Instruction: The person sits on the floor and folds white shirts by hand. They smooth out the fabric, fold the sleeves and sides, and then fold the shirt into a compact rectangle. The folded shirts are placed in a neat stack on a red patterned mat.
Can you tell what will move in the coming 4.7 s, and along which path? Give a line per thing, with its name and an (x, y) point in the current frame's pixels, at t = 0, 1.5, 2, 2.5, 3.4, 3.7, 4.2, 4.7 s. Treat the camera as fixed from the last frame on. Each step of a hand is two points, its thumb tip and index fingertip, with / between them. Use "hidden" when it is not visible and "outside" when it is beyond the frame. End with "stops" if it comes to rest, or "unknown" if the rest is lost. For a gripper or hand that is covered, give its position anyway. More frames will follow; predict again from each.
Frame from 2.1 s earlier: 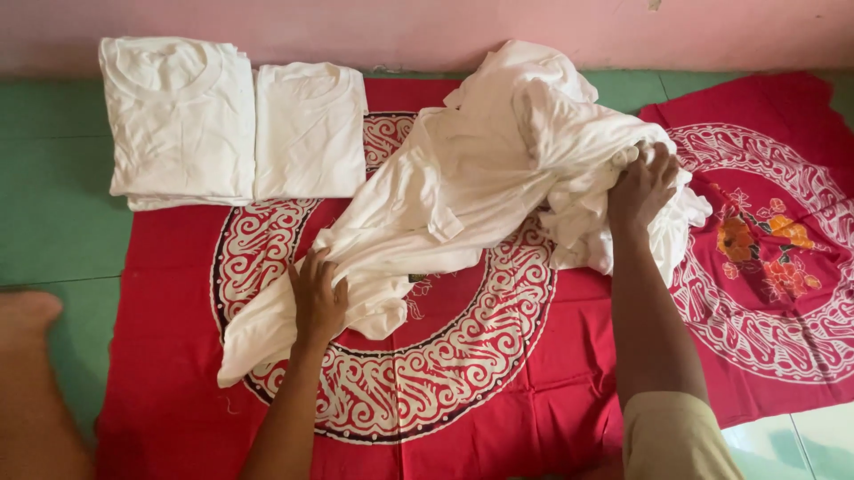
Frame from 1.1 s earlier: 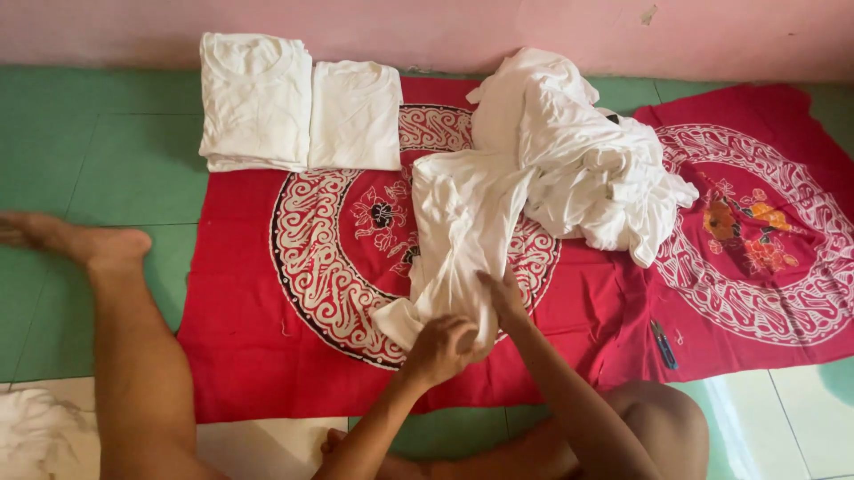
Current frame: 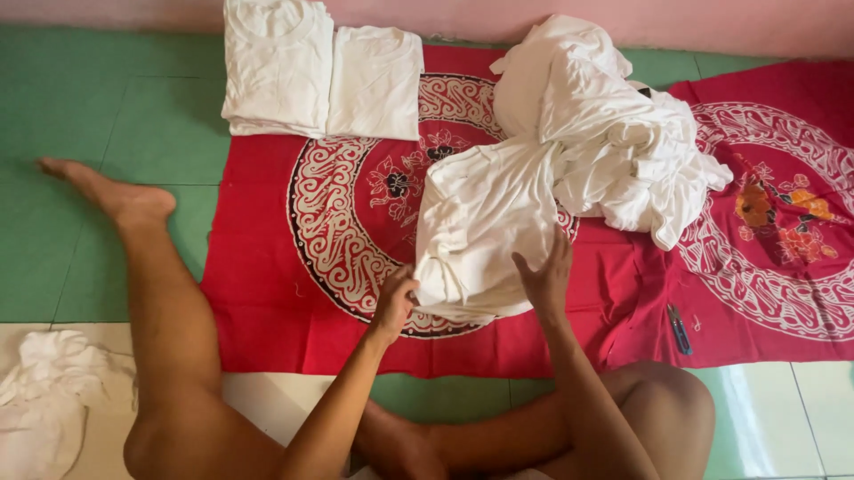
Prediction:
white T-shirt with small black label: (483, 229) (484, 116) (484, 116) (484, 116) (511, 232) (515, 246) (496, 243) (423, 252)
left hand: (419, 282)/(424, 277) (387, 64)/(377, 54) (389, 66)/(377, 58) (399, 75)/(378, 47) (474, 240)/(457, 230) (483, 259)/(468, 261) (429, 225)/(432, 221) (272, 213)/(272, 200)

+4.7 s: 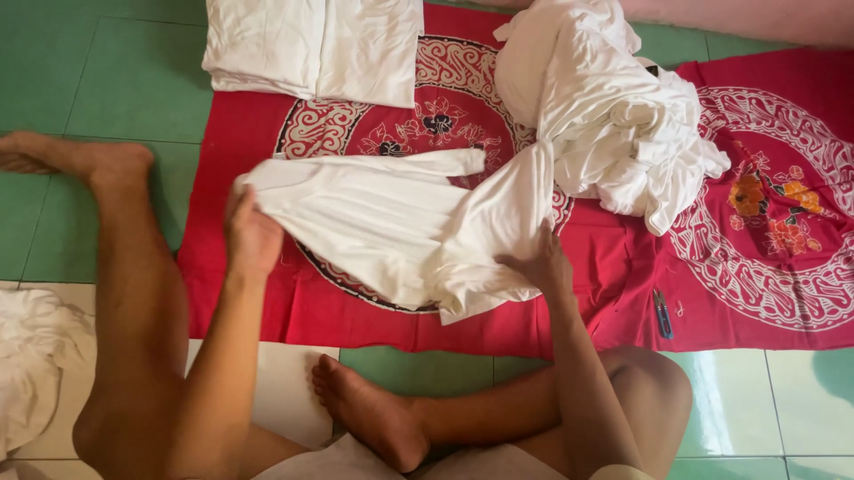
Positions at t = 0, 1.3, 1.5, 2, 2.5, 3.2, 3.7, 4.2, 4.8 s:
white T-shirt with small black label: (414, 227) (372, 215) (396, 212) (414, 212) (406, 214) (418, 197) (410, 201) (396, 215) (402, 218)
heap of crumpled white shirts: (607, 109) (606, 98) (606, 104) (628, 93) (626, 97) (635, 74) (631, 89) stops
left hand: (254, 177)/(255, 163) (268, 243)/(258, 239) (286, 252)/(280, 239) (286, 253)/(284, 251) (281, 240)/(279, 238) (287, 250)/(286, 243) (297, 248)/(289, 233) (299, 241)/(292, 235) (297, 244)/(284, 226)
right hand: (499, 253)/(549, 219) (559, 168)/(624, 125) (561, 174)/(600, 134) (652, 130)/(686, 107) (661, 143)/(686, 151) (611, 118)/(642, 121) (546, 250)/(590, 196) (556, 325)/(594, 260) (610, 294)/(672, 295)

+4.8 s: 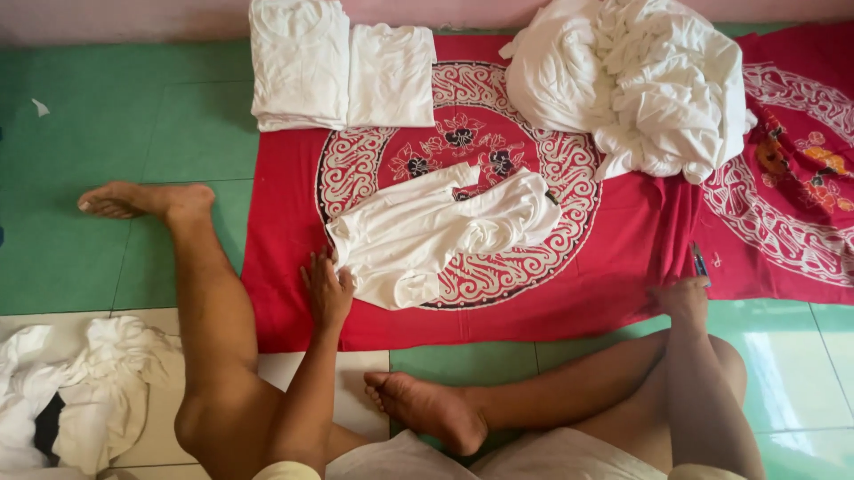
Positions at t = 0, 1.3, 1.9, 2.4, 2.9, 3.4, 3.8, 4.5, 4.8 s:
white T-shirt with small black label: (438, 229) (434, 235) (440, 231) (464, 233) (472, 234) (494, 240) (515, 235) (469, 230) (424, 237)
left hand: (341, 269)/(329, 254) (335, 277)/(328, 267) (369, 251)/(367, 256) (434, 285)/(448, 274) (428, 233)/(426, 233) (427, 255)/(425, 255) (416, 249)/(397, 262) (402, 294)/(396, 300) (396, 342)/(391, 343)
right hand: (644, 288)/(707, 282) (680, 325)/(688, 328) (559, 278)/(555, 252) (470, 294)/(471, 290) (498, 304)/(490, 290) (583, 240)/(576, 241) (632, 209)/(619, 202) (494, 159)/(488, 139) (355, 239)/(336, 212)

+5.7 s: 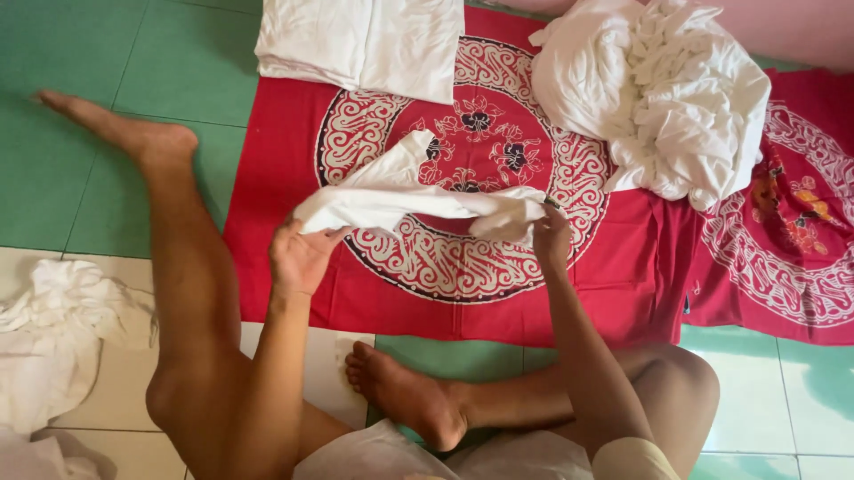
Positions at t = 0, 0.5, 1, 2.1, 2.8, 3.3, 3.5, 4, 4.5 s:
white T-shirt with small black label: (424, 203) (448, 224) (464, 223) (398, 187) (406, 193) (413, 183) (411, 189) (421, 180) (428, 199)
left hand: (294, 219)/(300, 202) (318, 236)/(327, 217) (380, 278)/(380, 275) (315, 280)/(308, 274) (281, 229)/(268, 205) (265, 225)/(255, 210) (268, 231)/(264, 218) (285, 221)/(277, 204) (287, 244)/(274, 223)
right hand: (535, 219)/(538, 200) (572, 227)/(583, 204) (404, 206)/(401, 190) (347, 192)/(333, 154) (532, 208)/(544, 200) (559, 143)/(599, 127) (564, 200)/(563, 179) (564, 201)/(561, 211) (561, 260)/(560, 252)

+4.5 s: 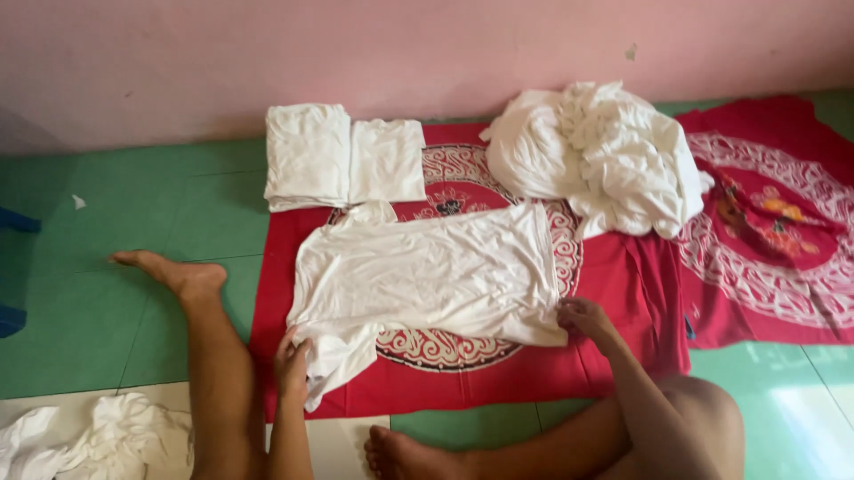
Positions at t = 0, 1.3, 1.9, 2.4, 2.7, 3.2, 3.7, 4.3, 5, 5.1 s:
white T-shirt with small black label: (424, 277) (427, 300) (430, 297) (435, 306) (440, 313) (446, 310) (449, 298) (434, 296) stops
left hand: (309, 339)/(297, 324) (306, 370)/(299, 374) (294, 362)/(294, 362) (306, 388)/(297, 392) (336, 335)/(330, 321) (410, 234)/(413, 224) (410, 227)/(408, 210) (362, 345)/(361, 324) (375, 365)/(348, 323) (340, 357)/(313, 332)
right hand: (558, 308)/(558, 301) (585, 337)/(597, 339) (600, 365)/(610, 350) (575, 301)/(582, 290) (550, 256)/(562, 231) (536, 211)/(544, 211) (548, 211)/(554, 196) (547, 322)/(547, 315) (561, 307)/(562, 305) (596, 295)/(603, 297)

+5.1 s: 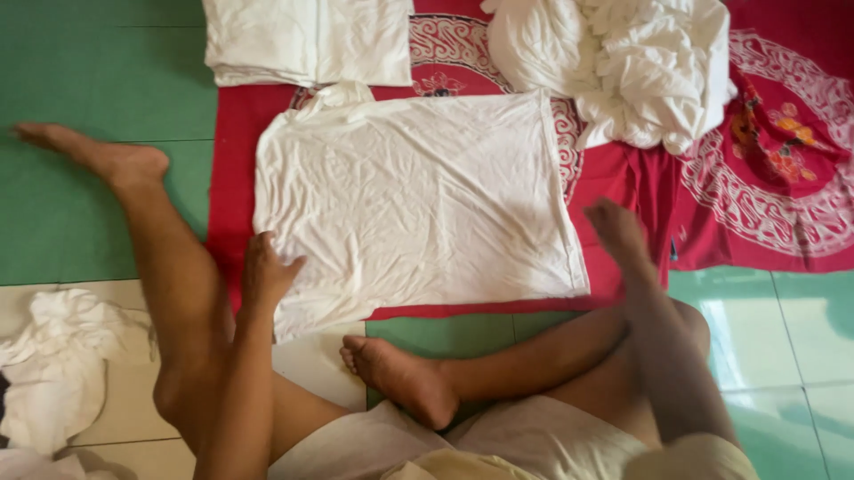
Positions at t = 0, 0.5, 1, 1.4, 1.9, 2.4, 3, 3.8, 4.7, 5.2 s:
white T-shirt with small black label: (416, 203) (415, 203) (419, 201) (414, 200) (418, 200) (418, 197) (421, 171) (411, 161) (412, 163) (429, 190)
left hand: (306, 261)/(274, 234) (278, 291)/(264, 294) (284, 286)/(272, 293) (284, 310)/(278, 312) (271, 294)/(266, 291) (293, 302)/(295, 303) (257, 166)/(268, 170) (44, 110)/(48, 130) (78, 103)/(74, 123) (246, 262)/(245, 264)
right hand: (586, 211)/(591, 213) (566, 274)/(579, 276) (580, 270)/(580, 239) (580, 281)/(574, 279) (582, 282)/(569, 280) (578, 288)/(571, 269) (586, 160)/(588, 178) (553, 215)/(560, 208) (578, 192)/(577, 191) (616, 240)/(610, 238)

